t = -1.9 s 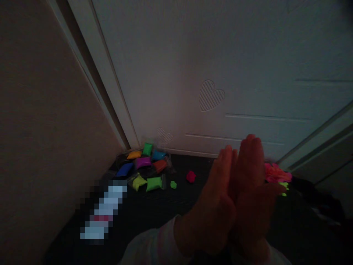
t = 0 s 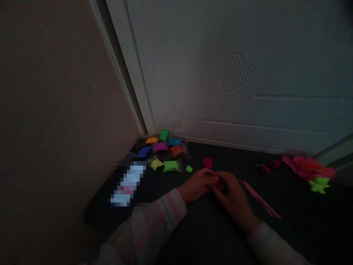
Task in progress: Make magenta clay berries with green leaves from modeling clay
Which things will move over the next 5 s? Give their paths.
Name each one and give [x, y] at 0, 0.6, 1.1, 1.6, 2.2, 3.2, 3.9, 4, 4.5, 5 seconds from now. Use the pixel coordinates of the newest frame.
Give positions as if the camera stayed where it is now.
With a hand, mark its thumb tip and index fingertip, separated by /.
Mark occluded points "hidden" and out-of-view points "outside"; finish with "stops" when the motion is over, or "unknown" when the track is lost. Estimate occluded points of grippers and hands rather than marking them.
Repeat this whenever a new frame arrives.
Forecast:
orange-red clay ball: [217, 184] [217, 183] [216, 180] [215, 179] [215, 183] [218, 179] [216, 181] [217, 181] [226, 170] hidden
magenta clay lump: [207, 163] [207, 163] [207, 163] [207, 163] [207, 163] [207, 163] [207, 163] [207, 163] [209, 160] [214, 167]
left hand: [219, 180]/[216, 175] [220, 182]/[218, 183] [216, 175]/[219, 177] [217, 177]/[218, 177] [218, 178]/[219, 180] [218, 177]/[220, 179] [220, 181]/[220, 180] [219, 181]/[219, 181] [216, 171]/[221, 161] [217, 164]/[215, 160]
right hand: [211, 185]/[212, 176] [212, 187]/[212, 176] [213, 185]/[215, 173] [213, 185]/[211, 172] [210, 187]/[209, 175] [214, 184]/[214, 174] [214, 186]/[211, 175] [214, 185]/[213, 176] [226, 174]/[224, 168] [227, 174]/[223, 166]

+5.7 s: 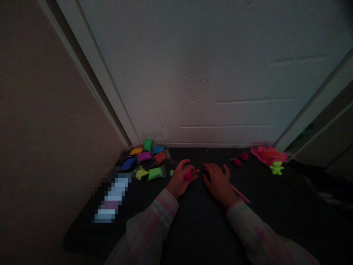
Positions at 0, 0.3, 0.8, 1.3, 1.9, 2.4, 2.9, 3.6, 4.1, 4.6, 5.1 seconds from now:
magenta clay lump: [189, 174] [185, 174] [187, 168] [180, 173] [186, 177] [186, 167] [182, 167] [183, 175] [179, 171] [184, 172] [184, 170]
left hand: [192, 165]/[189, 161] [185, 159]/[188, 168] [194, 167]/[189, 162] [177, 157]/[180, 173] [190, 163]/[190, 163] [193, 168]/[188, 160] [191, 161]/[188, 169] [190, 165]/[183, 169] [180, 158]/[182, 167] [188, 165]/[183, 161] [193, 170]/[190, 160]

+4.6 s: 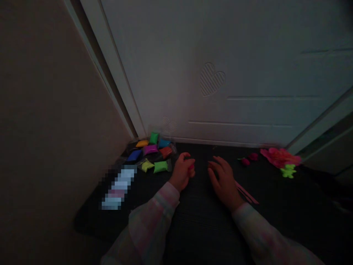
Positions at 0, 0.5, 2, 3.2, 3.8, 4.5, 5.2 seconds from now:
magenta clay lump: [191, 167] [190, 165] [200, 173] [198, 176] stops
left hand: [196, 160]/[190, 157] [201, 165]/[197, 156] [198, 164]/[206, 163] [195, 174]/[197, 169] [200, 177]/[199, 174] [198, 174]/[200, 174] [201, 175]/[200, 175]
right hand: [209, 171]/[208, 164] [209, 171]/[207, 164] [200, 180]/[197, 170] [200, 182]/[199, 173] [199, 183]/[197, 177] stops

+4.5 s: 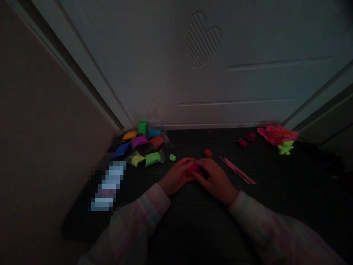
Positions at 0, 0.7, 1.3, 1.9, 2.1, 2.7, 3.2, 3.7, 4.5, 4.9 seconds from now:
left hand: [193, 163]/[195, 162] [197, 164]/[196, 164] [199, 168]/[195, 166] [197, 167]/[195, 162] [197, 167]/[195, 164] [193, 163]/[194, 161] [198, 165]/[199, 163] [198, 168]/[195, 162] stops
right hand: [194, 173]/[192, 166] [196, 171]/[194, 166] [197, 172]/[195, 171] [209, 159]/[204, 156] [203, 163]/[204, 165] [201, 164]/[205, 163] [197, 170]/[196, 170] [198, 172]/[194, 171] [201, 168]/[201, 166] [196, 173]/[192, 166]

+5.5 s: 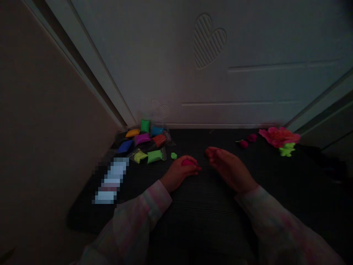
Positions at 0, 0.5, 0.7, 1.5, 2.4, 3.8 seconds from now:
left hand: [198, 167]/[195, 162] [189, 151]/[194, 159] [188, 148]/[201, 157] [202, 160]/[197, 158] [197, 151]/[199, 144] [196, 155]/[200, 147]
right hand: [215, 151]/[208, 151] [208, 158]/[208, 158] [206, 167]/[204, 167] [223, 147]/[223, 149] [214, 153]/[210, 151] [213, 153]/[213, 149]

